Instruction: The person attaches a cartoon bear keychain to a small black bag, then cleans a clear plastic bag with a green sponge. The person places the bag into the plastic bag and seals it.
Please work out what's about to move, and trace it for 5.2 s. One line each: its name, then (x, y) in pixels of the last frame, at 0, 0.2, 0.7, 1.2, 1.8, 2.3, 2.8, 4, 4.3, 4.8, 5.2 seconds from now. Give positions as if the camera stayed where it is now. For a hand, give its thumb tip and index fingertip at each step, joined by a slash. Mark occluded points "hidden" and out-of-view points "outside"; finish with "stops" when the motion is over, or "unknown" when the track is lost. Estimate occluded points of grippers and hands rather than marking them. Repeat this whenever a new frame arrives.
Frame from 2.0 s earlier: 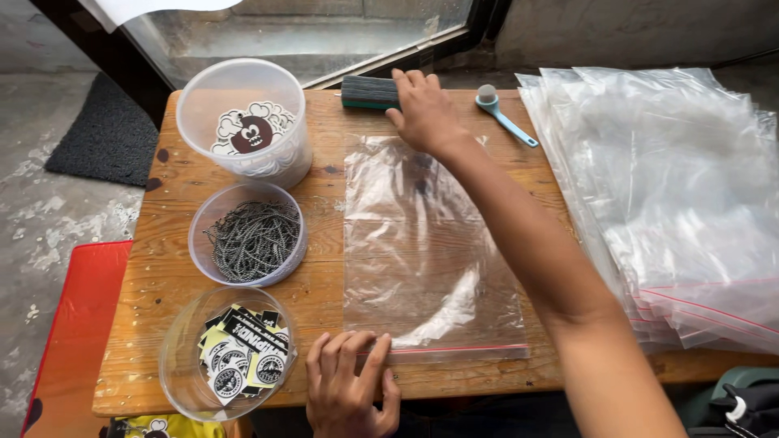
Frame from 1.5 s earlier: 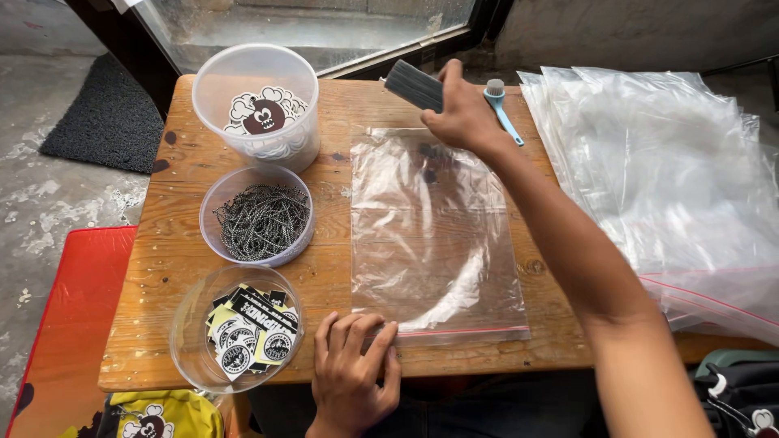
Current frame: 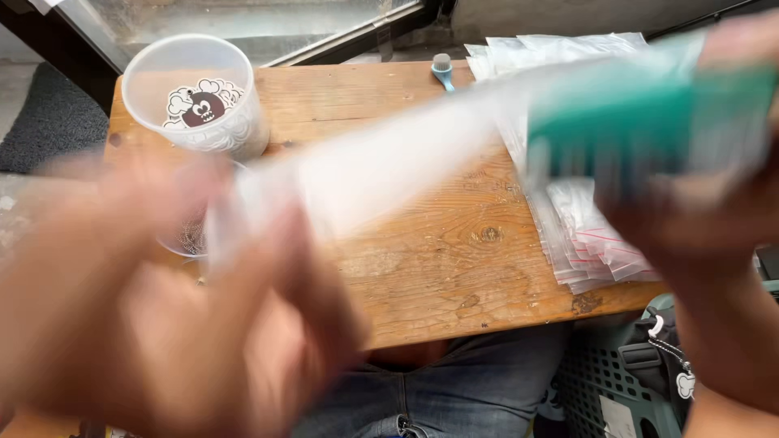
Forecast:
green and black sponge: (639, 128) (479, 310) (437, 295) (423, 237) (399, 229) (375, 271) (357, 302) (339, 202) (338, 154) (339, 113) (352, 103)
clear plastic zip bag: (389, 170) (391, 234) (382, 196) (386, 203) stops
left hand: (312, 195)/(331, 196) (352, 339)/(362, 330) (351, 319)/(353, 297) (363, 332)/(351, 298) (374, 359)/(360, 319) (376, 362)/(365, 325) (370, 365)/(362, 328) (386, 348)/(363, 313) (384, 347)/(363, 313) (380, 347)/(360, 314) (371, 353)/(352, 313)
right hand: (599, 151)/(764, 93) (499, 321)/(514, 295) (466, 311)/(455, 278) (437, 252)/(432, 220) (412, 249)/(406, 221) (373, 306)/(379, 261) (367, 323)/(360, 292) (326, 217)/(320, 198) (326, 167)/(323, 148) (328, 126)/(329, 106) (339, 108)/(350, 96)

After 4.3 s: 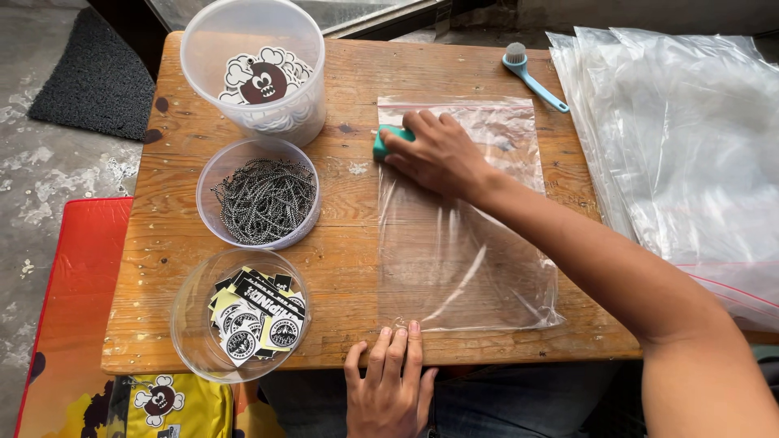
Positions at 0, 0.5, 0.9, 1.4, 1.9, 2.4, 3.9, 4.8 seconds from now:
green and black sponge: (396, 142) (400, 97) (422, 90) (415, 296) (421, 297) (437, 245) (490, 109) (511, 85)
left hand: (435, 364)/(416, 326) (432, 365)/(414, 326) (425, 372)/(409, 327) (441, 372)/(429, 333) stops
right hand: (388, 158)/(387, 136) (391, 111)/(396, 89) (414, 95)/(427, 82) (412, 313)/(407, 279) (412, 318)/(418, 292) (430, 265)/(434, 244) (480, 126)/(494, 107) (499, 103)/(514, 84)

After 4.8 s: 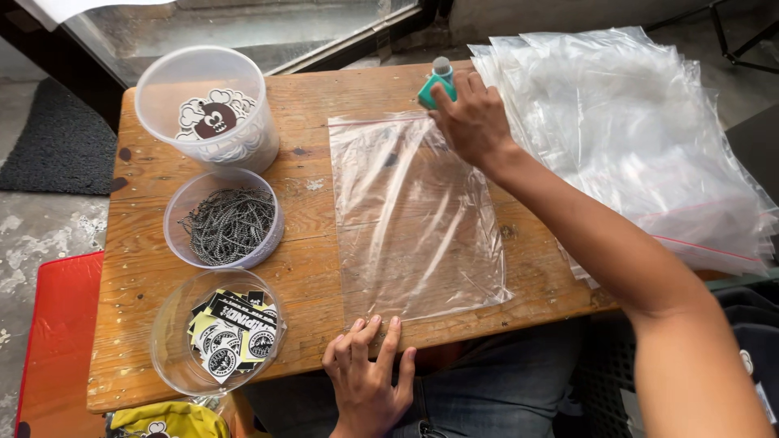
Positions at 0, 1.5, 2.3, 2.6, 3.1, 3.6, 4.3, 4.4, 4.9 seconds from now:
green and black sponge: (437, 92) (428, 236) (463, 164) (484, 131) (429, 285) (457, 264) (496, 231) (500, 228) (502, 211)
right hand: (431, 110)/(439, 92) (420, 255)/(425, 238) (457, 181)/(464, 164) (499, 143)/(486, 130) (420, 304)/(426, 284) (445, 283)/(457, 264) (485, 248)/(498, 230) (489, 245)/(502, 225) (492, 229)/(512, 203)

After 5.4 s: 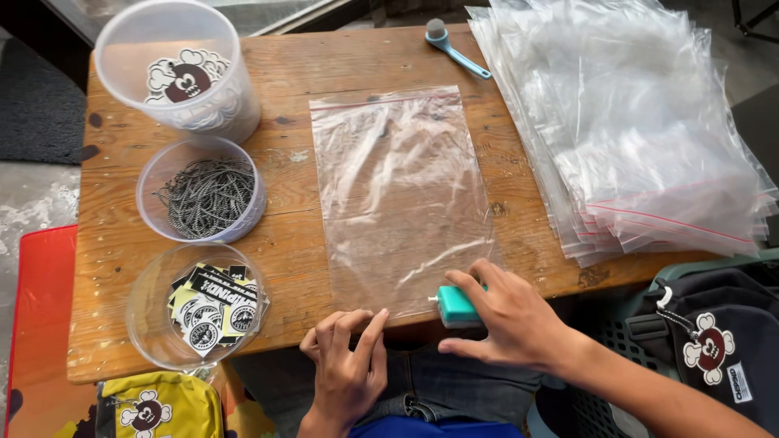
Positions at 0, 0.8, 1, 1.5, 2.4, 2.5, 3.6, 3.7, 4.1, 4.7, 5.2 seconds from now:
green and black sponge: (463, 304) (544, 243) (567, 240) (608, 229) (601, 234) (596, 233) (574, 241) (557, 237) (495, 277) (447, 262) (366, 296)
clear plastic zip bag: (403, 201) (403, 201) (403, 201) (405, 205) (391, 220) (410, 230) (405, 205) (403, 189) stops
left hand: (373, 331)/(386, 313) (476, 305)/(470, 290) (506, 300)/(490, 279) (506, 259)/(481, 253) (299, 299)/(281, 301) (308, 303)/(307, 307) (370, 307)/(321, 286) (358, 306)/(334, 282) (399, 333)/(389, 296) (384, 347)/(382, 321) (381, 354)/(373, 321)
right hand: (438, 349)/(449, 277) (513, 255)/(527, 240) (536, 231)/(543, 229) (584, 207)/(585, 204) (577, 213)/(584, 211) (574, 214)/(579, 210) (546, 229)/(550, 222) (525, 244)/(539, 231) (499, 290)/(487, 259) (425, 287)/(438, 255) (365, 317)/(354, 274)

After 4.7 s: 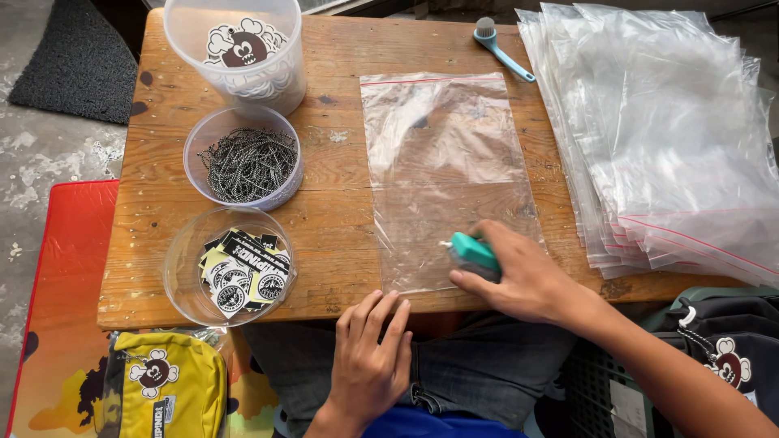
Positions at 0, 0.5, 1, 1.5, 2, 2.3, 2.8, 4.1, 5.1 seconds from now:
green and black sponge: (477, 255) (395, 278) (391, 250) (387, 183) (388, 95) (398, 55) (383, 186) (424, 180) (485, 75)
left hand: (408, 330)/(409, 304) (403, 336)/(400, 303) (417, 325)/(399, 287) (405, 318)/(402, 286) (400, 313)/(399, 287) (399, 315)/(397, 287) (402, 326)/(396, 291) (397, 317)/(395, 293) (393, 317)/(393, 293)
right hand: (453, 277)/(468, 248) (392, 299)/(384, 256) (388, 271)/(381, 229) (383, 203)/(380, 161) (386, 116)/(387, 74) (391, 76)/(406, 38) (385, 203)/(382, 167) (423, 203)/(413, 172) (480, 95)/(482, 64)

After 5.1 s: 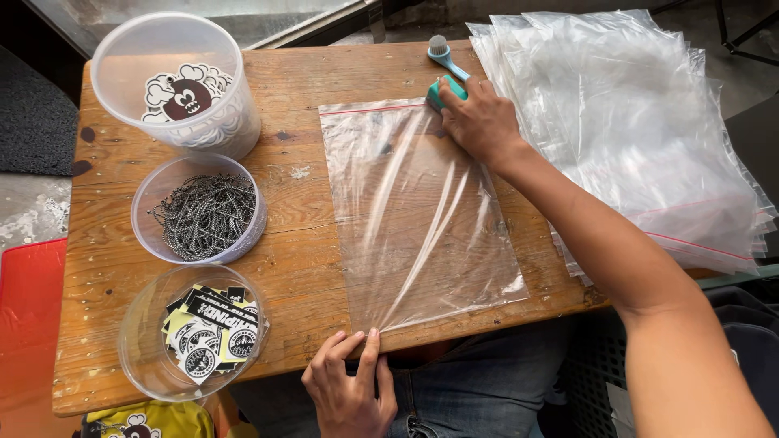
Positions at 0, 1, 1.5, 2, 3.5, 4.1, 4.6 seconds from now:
green and black sponge: (446, 94) (379, 301) (434, 236) (482, 177) (501, 249) (467, 234) (353, 260)
right hand: (443, 114)/(441, 84) (377, 329)/(367, 297) (431, 257)/(425, 232) (478, 200)/(478, 169) (495, 273)/(493, 240) (464, 265)/(457, 224) (358, 281)/(338, 259)

